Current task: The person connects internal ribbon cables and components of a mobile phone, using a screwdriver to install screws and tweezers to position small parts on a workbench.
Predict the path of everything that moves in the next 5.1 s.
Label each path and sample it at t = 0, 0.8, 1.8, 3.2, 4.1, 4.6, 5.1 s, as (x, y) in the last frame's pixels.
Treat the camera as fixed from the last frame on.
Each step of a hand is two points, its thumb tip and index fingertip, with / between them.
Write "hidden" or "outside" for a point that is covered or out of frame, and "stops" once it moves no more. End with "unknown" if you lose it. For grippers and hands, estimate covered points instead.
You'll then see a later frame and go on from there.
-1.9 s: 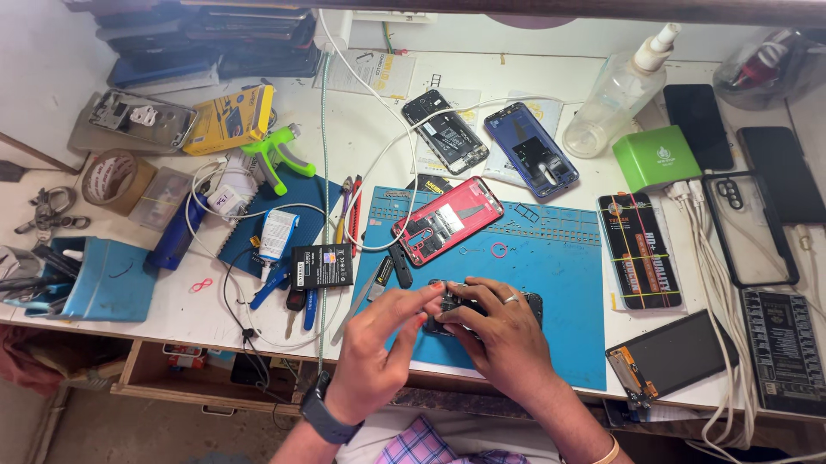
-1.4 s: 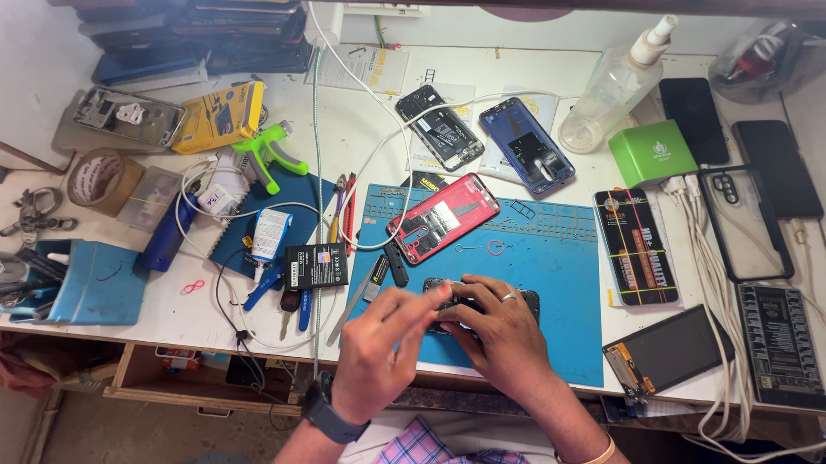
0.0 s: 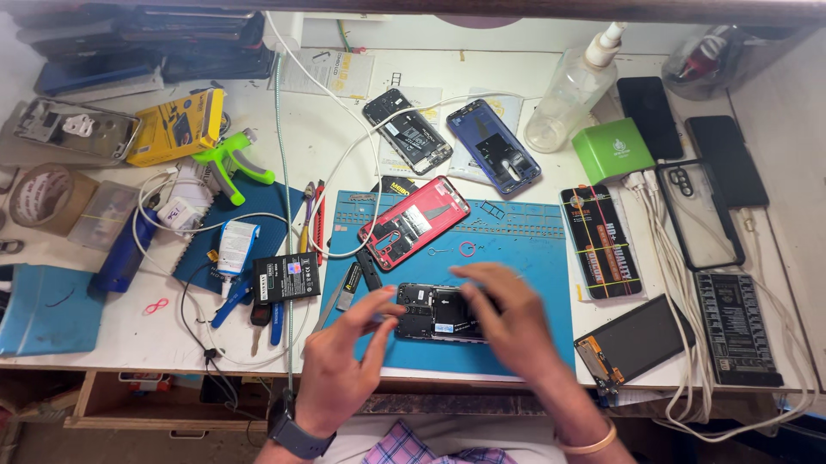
light blue precision screwdriver: (385, 313) (362, 312) (386, 330) hidden (400, 257) hidden hidden
left hand: (392, 325)/(388, 288) (379, 319)/(344, 276) (416, 334)/(340, 301) (409, 283)/(423, 251) (403, 268)/(416, 230) (406, 270)/(418, 238) (411, 270)/(415, 242)
right hand: (467, 289)/(457, 272) (479, 305)/(492, 305) (464, 324)/(478, 322) (423, 318)/(420, 293) (460, 330)/(458, 297) (483, 351)/(500, 288) (493, 349)/(514, 281)

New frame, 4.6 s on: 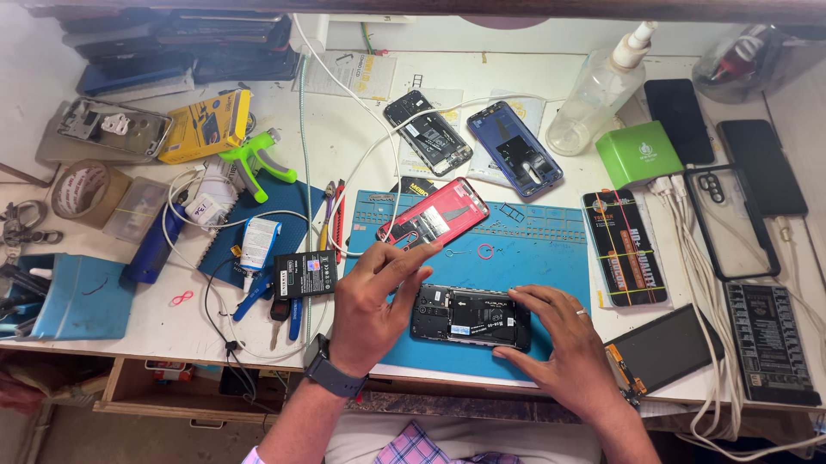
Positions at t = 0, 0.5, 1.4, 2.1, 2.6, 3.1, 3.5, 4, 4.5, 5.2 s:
light blue precision screwdriver: hidden hidden hidden (383, 285) (398, 296) (429, 328) (434, 333) (409, 310) (417, 333) (420, 330)
left hand: (422, 270)/(435, 238) (427, 270)/(432, 242) (432, 278)/(441, 255) (386, 284)/(379, 245) (409, 304)/(372, 259) (448, 339)/(390, 293) (450, 344)/(402, 307) (421, 315)/(363, 268) (428, 341)/(399, 310) (431, 340)/(407, 304)
right hand: (498, 353)/(515, 291) (508, 352)/(530, 284) (507, 353)/(534, 284) (515, 290)/(515, 281) (509, 304)/(528, 305) (504, 320)/(509, 321) (501, 320)/(507, 319) (482, 335)/(501, 328) (474, 340)/(447, 319) (473, 338)/(450, 328)

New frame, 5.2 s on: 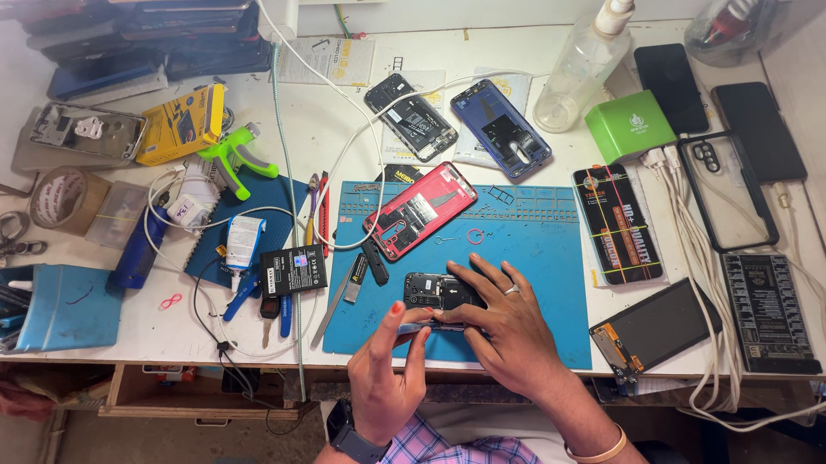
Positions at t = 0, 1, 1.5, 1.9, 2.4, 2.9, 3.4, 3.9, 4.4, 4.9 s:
light blue precision screwdriver: (412, 326) (387, 309) (384, 305) (397, 298) (407, 305) (409, 304) (407, 302) (407, 325) (409, 323) hidden
left hand: (425, 335)/(396, 300) (396, 314)/(345, 266) (392, 311)/(337, 267) (404, 301)/(352, 257) (424, 312)/(363, 265) (427, 314)/(366, 267) (425, 308)/(364, 264) (427, 329)/(388, 304) (428, 328)/(390, 299) (446, 338)/(460, 310)
right hand: (469, 330)/(444, 320) (471, 327)/(443, 319) (469, 329)/(440, 318) (450, 337)/(449, 320) (464, 325)/(466, 322) (465, 325)/(469, 324) (462, 330)/(462, 323) (473, 329)/(442, 316) (474, 327)/(443, 315) (466, 327)/(450, 313)

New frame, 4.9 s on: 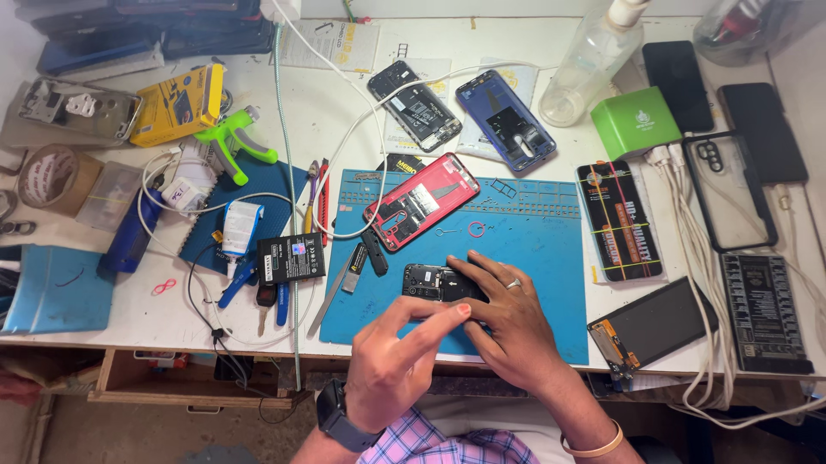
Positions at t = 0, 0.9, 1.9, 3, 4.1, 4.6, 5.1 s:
light blue precision screwdriver: hidden hidden (435, 311) hidden (401, 326) (414, 328) (410, 327)
left hand: (444, 330)/(460, 302) (439, 326)/(458, 299) (432, 317)/(447, 288) (444, 326)/(464, 298) (413, 334)/(347, 292) (426, 335)/(359, 286) (423, 333)/(359, 283)
right hand: (464, 320)/(448, 306) (513, 239)/(520, 235) (538, 289)/(535, 281) (533, 290)/(530, 282) (491, 332)/(499, 328) (486, 336)/(497, 328) (485, 337)/(495, 329)

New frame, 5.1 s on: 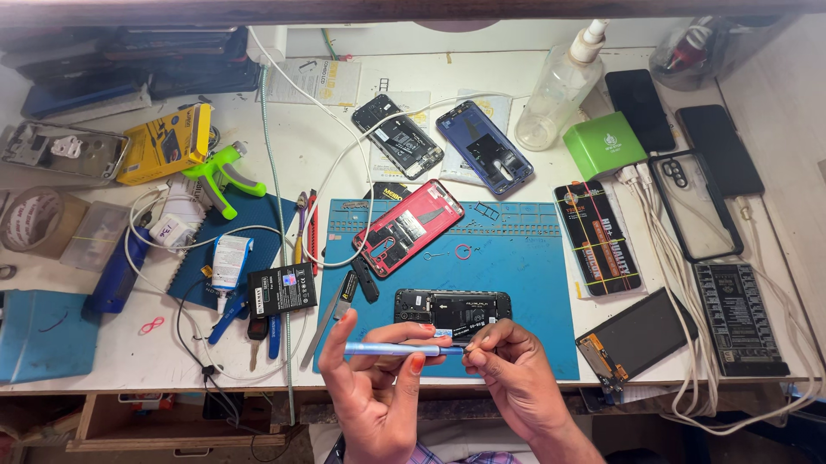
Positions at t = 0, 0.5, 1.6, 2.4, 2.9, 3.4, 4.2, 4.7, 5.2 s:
light blue precision screwdriver: (404, 349) (391, 330) (368, 303) (403, 295) hidden hidden hidden hidden hidden
left hand: (417, 355)/(352, 308) (395, 331)/(341, 290) (388, 308)/(343, 271) (407, 306)/(401, 274) (409, 290)/(425, 255) (408, 289)/(421, 258) (407, 293)/(414, 260) (419, 291)/(426, 260) (413, 298)/(424, 269)
right hand: (477, 355)/(487, 347) (469, 357)/(476, 352) (485, 353)/(515, 289) (487, 354)/(515, 292) (433, 358)/(434, 306) (422, 352)/(424, 302) (495, 276)/(491, 261) (482, 254)/(489, 250) (507, 301)/(510, 295)

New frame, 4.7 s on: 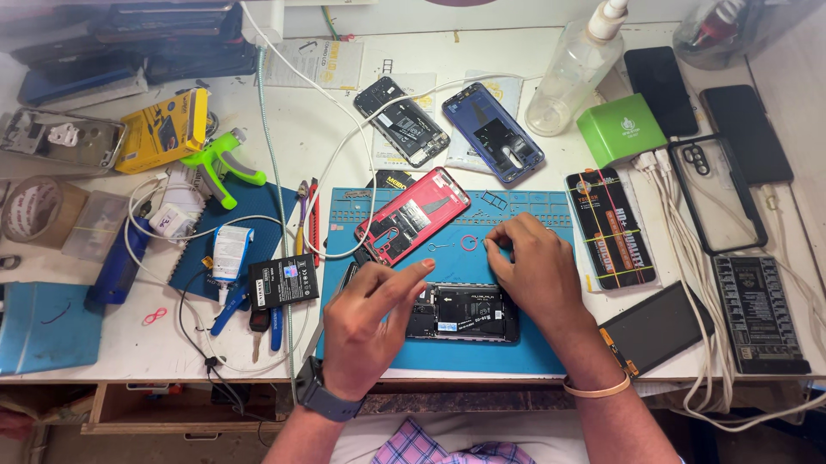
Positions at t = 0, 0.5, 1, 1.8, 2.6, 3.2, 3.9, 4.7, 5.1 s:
light blue precision screwdriver: hidden hidden (407, 333) (403, 336) (368, 316) hidden hidden hidden hidden
left hand: (421, 284)/(428, 253) (415, 291)/(426, 262) (423, 341)/(354, 289) (426, 344)/(357, 299) (387, 320)/(347, 286) (398, 321)/(413, 292) (406, 322)/(411, 289) (397, 319)/(411, 287) (407, 318)/(419, 287)
right hand: (487, 243)/(495, 239) (514, 292)/(517, 287) (501, 335)/(510, 326) (484, 345)/(505, 340) (500, 349)/(533, 282) (523, 415)/(546, 368) (547, 262)/(545, 240) (522, 229)/(530, 228) (500, 296)/(504, 293)

